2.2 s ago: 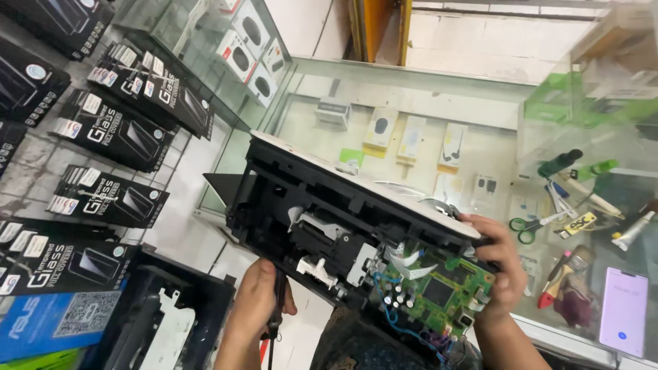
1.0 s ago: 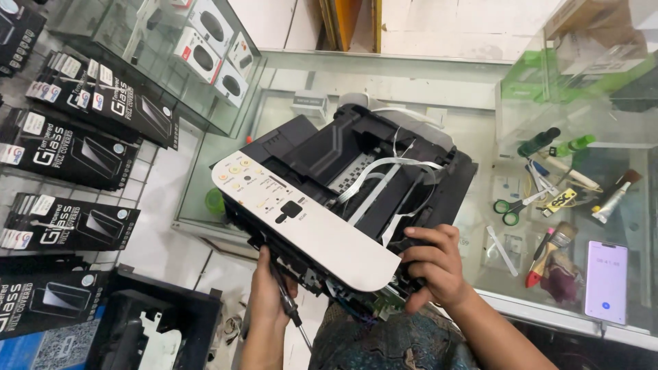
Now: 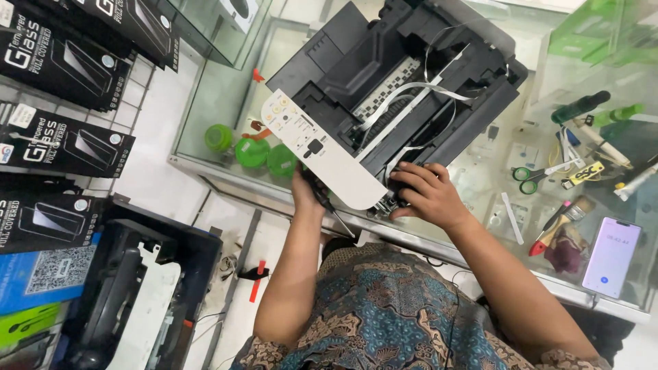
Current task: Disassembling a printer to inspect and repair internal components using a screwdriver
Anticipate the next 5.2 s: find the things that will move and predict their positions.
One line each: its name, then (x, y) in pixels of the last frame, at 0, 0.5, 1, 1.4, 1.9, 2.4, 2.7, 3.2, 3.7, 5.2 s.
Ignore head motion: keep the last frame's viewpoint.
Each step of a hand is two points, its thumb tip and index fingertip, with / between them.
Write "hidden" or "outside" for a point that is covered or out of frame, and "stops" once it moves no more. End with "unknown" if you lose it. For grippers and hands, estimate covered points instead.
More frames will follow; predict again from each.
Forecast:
dark-handled screwdriver: (329, 206) (331, 204) (313, 222) (348, 238) (348, 261) (339, 229) (340, 233) (353, 242) (359, 237) (363, 233)
left hand: (300, 160)/(312, 172) (308, 160)/(318, 171) (284, 181)/(293, 181) (301, 214)/(311, 217) (340, 282)/(345, 258) (336, 240)/(340, 221) (342, 243)/(348, 225) (353, 256)/(360, 238) (357, 248)/(363, 231) (361, 244)/(365, 229)
right hand: (388, 219)/(402, 197) (389, 215)/(403, 195) (398, 214)/(403, 189) (371, 251)/(369, 232) (363, 239)/(364, 234) (360, 219)/(370, 198) (400, 219)/(401, 212) (397, 220)/(393, 205) (391, 218)/(390, 203) (379, 217)/(386, 205)

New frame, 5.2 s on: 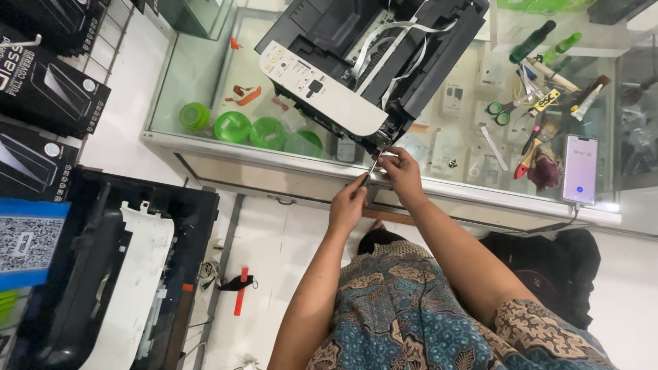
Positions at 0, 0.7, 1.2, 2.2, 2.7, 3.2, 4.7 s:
right hand: (379, 160)/(384, 149) (378, 157)/(384, 147) (380, 156)/(384, 148) (391, 170)/(386, 155) (397, 170)/(393, 148) (387, 170)/(390, 145) (389, 169)/(385, 152)

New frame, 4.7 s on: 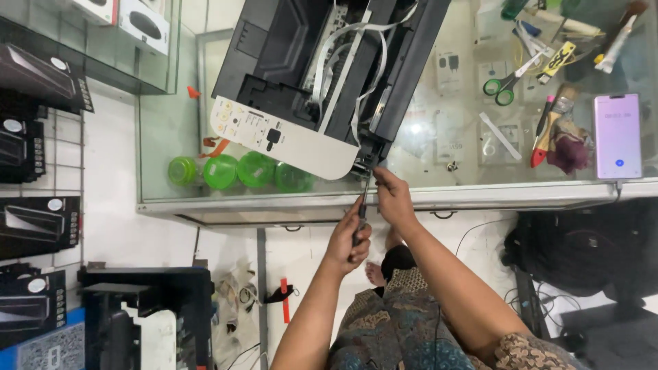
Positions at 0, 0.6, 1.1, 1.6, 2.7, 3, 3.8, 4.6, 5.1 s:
dark-handled screwdriver: (362, 211) (358, 204) (360, 209) (353, 207) (352, 208) (356, 204) (334, 220) (230, 130) (230, 157)
left hand: (357, 215)/(360, 196) (358, 221)/(364, 197) (356, 209)/(360, 190) (351, 223)/(352, 197) (352, 224)/(352, 198) (356, 219)/(363, 198) (327, 230)/(334, 210) (240, 125)/(211, 113) (243, 152)/(224, 148)
right hand: (382, 186)/(373, 168) (383, 186)/(373, 168) (384, 186)/(373, 171) (384, 190)/(372, 166) (386, 191)/(375, 169) (385, 189)/(374, 169) (387, 192)/(380, 169) (366, 127)/(414, 93) (407, 117)/(408, 105)

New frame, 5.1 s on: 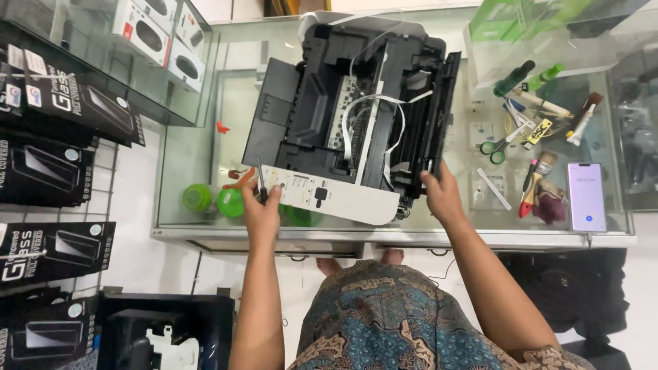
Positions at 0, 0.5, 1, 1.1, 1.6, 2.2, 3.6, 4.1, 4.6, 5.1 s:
dark-handled screwdriver: (262, 190) (266, 217) (273, 219) (273, 218) (271, 219) (273, 216) (403, 141) (407, 142) (405, 171) (396, 157)
left hand: (276, 187)/(256, 182) (278, 212)/(261, 205) (283, 214)/(266, 204) (284, 212)/(266, 203) (281, 211)/(265, 203) (283, 206)/(258, 195) (417, 155)/(402, 153) (419, 160)/(402, 162) (401, 175)/(402, 167) (401, 165)/(397, 156)
right hand: (426, 170)/(426, 159) (446, 168)/(436, 168) (441, 163)/(430, 169) (444, 160)/(436, 175) (482, 159)/(474, 165) (424, 192)/(439, 172) (417, 189)/(421, 182) (422, 190)/(448, 178) (413, 200)/(414, 178) (411, 199)/(412, 180)

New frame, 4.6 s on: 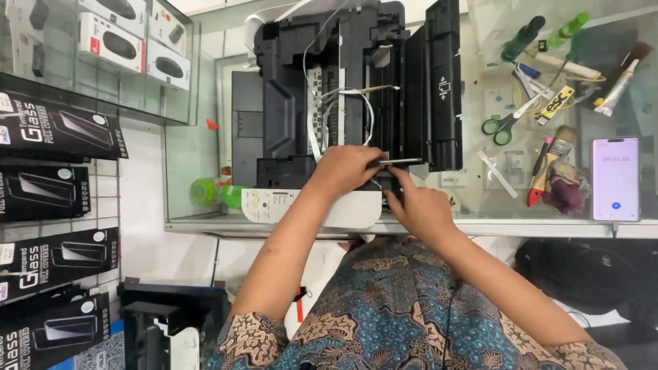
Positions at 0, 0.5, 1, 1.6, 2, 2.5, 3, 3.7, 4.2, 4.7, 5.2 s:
dark-handled screwdriver: (382, 162) (371, 148) (341, 164) (357, 194) (412, 213) (394, 232) (394, 243) (378, 215) (340, 148) (347, 154) (341, 182)
left hand: (377, 168)/(380, 158) (376, 157)/(372, 147) (337, 168)/(343, 161) (357, 180)/(373, 186) (286, 173)/(300, 163) (369, 235)/(377, 222) (375, 249)/(373, 242) (369, 206)/(384, 189) (349, 156)/(341, 144) (366, 162)/(351, 152) (352, 186)/(355, 169)
right hand: (390, 195)/(392, 170) (390, 192)/(391, 172) (390, 193)/(395, 168) (387, 221)/(378, 207) (413, 225)/(402, 218) (411, 250)/(396, 224) (404, 255)/(404, 242) (415, 246)/(396, 215) (393, 194)/(390, 171) (388, 214)/(392, 167) (390, 214)/(391, 169)

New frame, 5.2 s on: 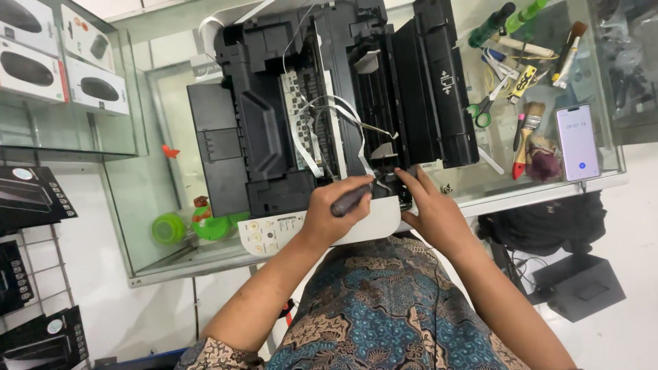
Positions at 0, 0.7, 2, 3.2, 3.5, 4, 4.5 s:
dark-handled screwdriver: (360, 194) (360, 197) (362, 212) (348, 159) (354, 178) (347, 173) (353, 183)
left hand: (371, 197)/(373, 179) (370, 202)/(373, 183) (370, 219)/(371, 191) (357, 156)/(366, 155) (364, 181)/(371, 166) (353, 173)/(362, 162) (358, 196)/(369, 173)

